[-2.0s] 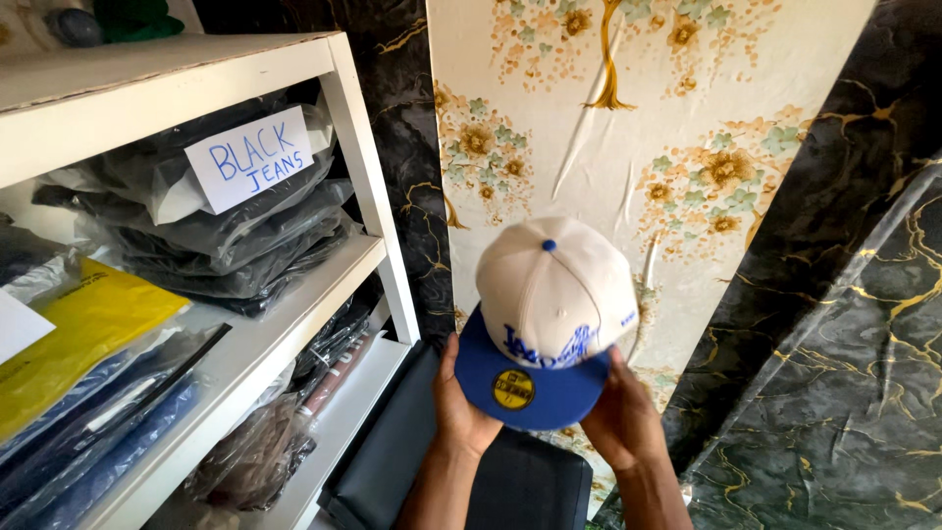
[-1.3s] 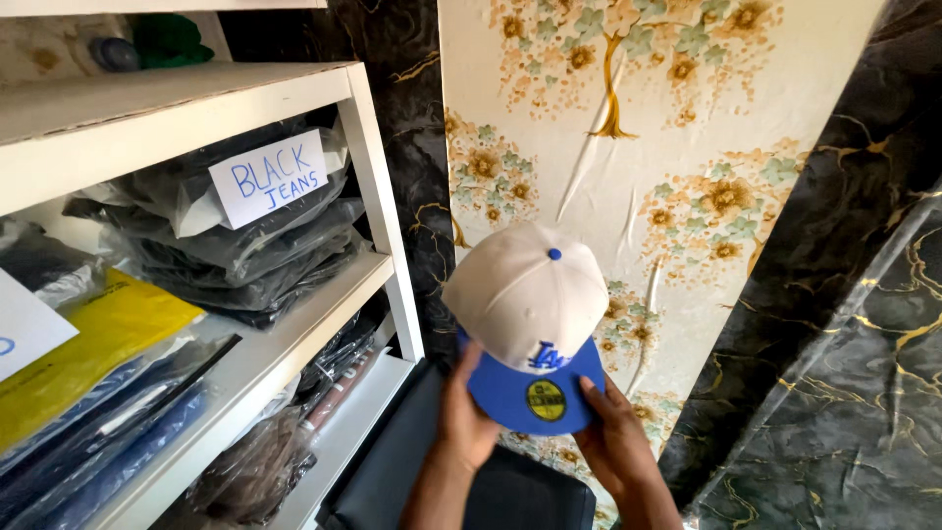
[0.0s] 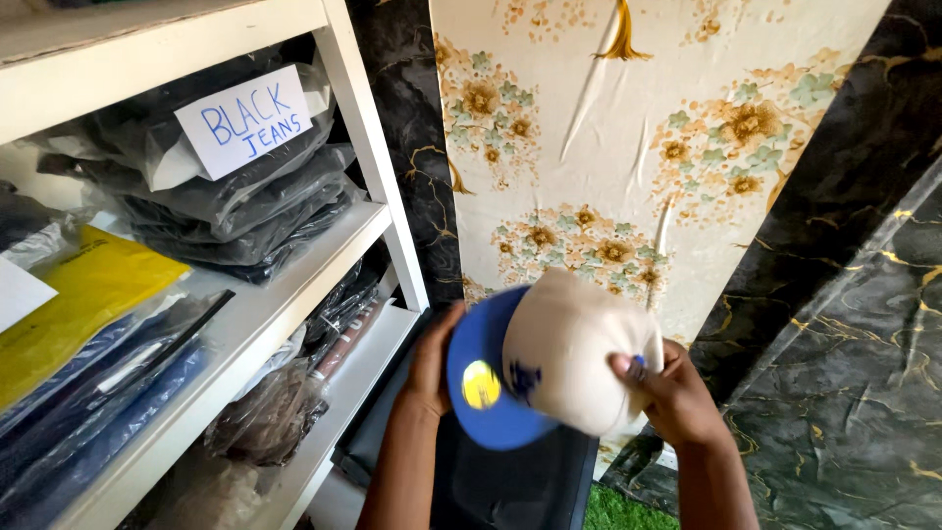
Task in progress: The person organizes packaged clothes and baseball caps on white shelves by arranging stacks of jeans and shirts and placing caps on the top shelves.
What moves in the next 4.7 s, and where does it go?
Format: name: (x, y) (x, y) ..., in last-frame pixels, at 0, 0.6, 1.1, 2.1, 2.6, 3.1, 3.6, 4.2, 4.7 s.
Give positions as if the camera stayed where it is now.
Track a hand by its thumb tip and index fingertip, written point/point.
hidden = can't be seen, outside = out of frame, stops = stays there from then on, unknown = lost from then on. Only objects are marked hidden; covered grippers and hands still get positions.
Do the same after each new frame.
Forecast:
cream LA cap with blue brim: (556, 358) (554, 313) (552, 338) (573, 415) (491, 215) outside outside outside outside
left hand: (456, 307)/(495, 310) (440, 303)/(490, 278) (461, 316)/(504, 298) (551, 378)/(558, 388) (414, 241)/(446, 213) outside outside outside (69, 8)/outside
right hand: (609, 366)/(597, 352) (612, 349)/(599, 320) (665, 315)/(614, 309) (583, 364)/(575, 361) (555, 308)/(571, 253) (386, 25)/outside outside outside outside

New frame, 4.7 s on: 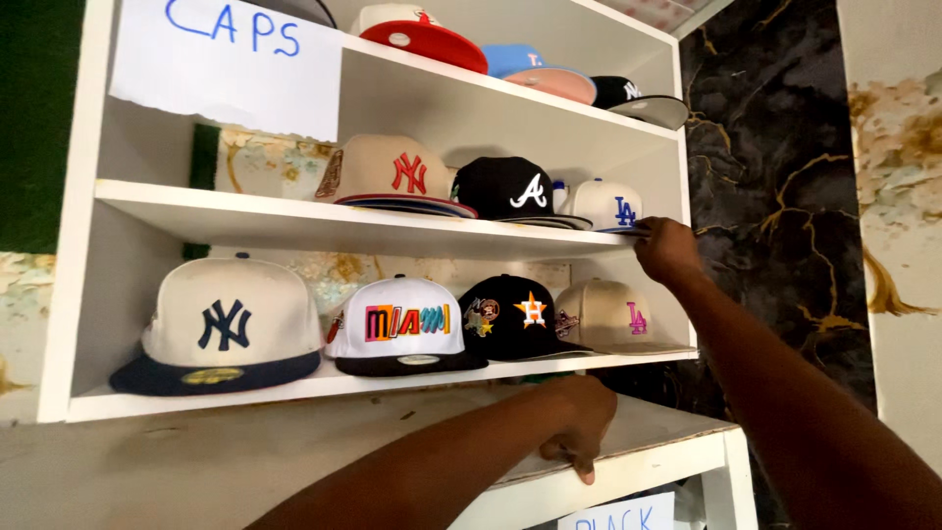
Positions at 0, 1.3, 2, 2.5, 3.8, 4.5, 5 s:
cream LA cap with blue brim: (605, 209) (623, 227) hidden hidden hidden hidden hidden
black cap with white A logo: (509, 193) (573, 158) outside outside outside outside outside
left hand: (580, 482)/(560, 452) (646, 466)/(630, 439) outside outside unknown
right hand: (638, 240)/(640, 225) (669, 202)/(655, 188) outside unknown

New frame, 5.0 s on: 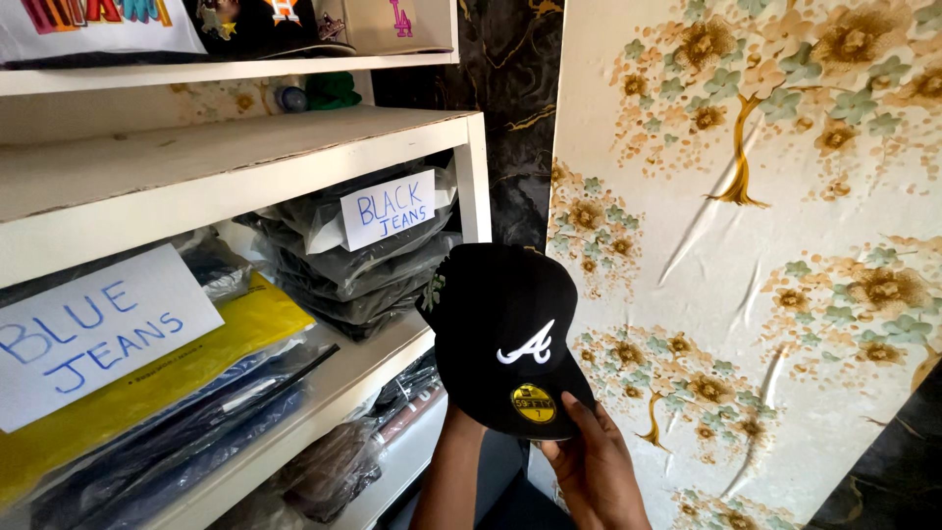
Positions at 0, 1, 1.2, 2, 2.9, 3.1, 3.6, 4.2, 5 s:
black cap with white A logo: (508, 336) (523, 330) (532, 333) (586, 380) (553, 388) (544, 384) (555, 421) (559, 452) (555, 418)
left hand: (512, 301)/(511, 278) (461, 332)/(496, 314) (449, 323)/(498, 308) (511, 355)/(535, 355) (473, 340)/(498, 325) (467, 339)/(492, 325) (470, 339)/(476, 351) (569, 411)/(531, 415) (509, 388)/(494, 416)
right hand: (572, 400)/(560, 395) (585, 396)/(574, 392) (588, 396)/(582, 386) (665, 390)/(621, 377) (620, 389)/(585, 385) (620, 393)/(589, 385) (627, 401)/(595, 402) (586, 424)/(577, 430) (609, 436)/(606, 460)

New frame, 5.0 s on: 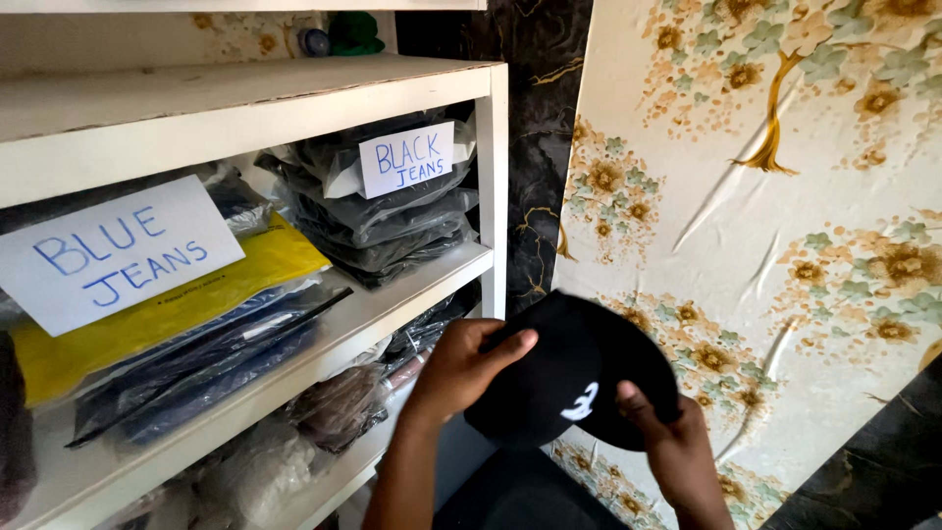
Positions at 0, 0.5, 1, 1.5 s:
black cap with white A logo: (571, 371) (582, 379) (587, 368) (500, 196)
left hand: (528, 335)/(511, 363) (522, 320)/(510, 354) (503, 356)/(521, 355) (434, 191)/(454, 182)
right hand: (623, 393)/(618, 417) (655, 388)/(638, 384) (679, 418)/(652, 401) (579, 307)/(641, 240)

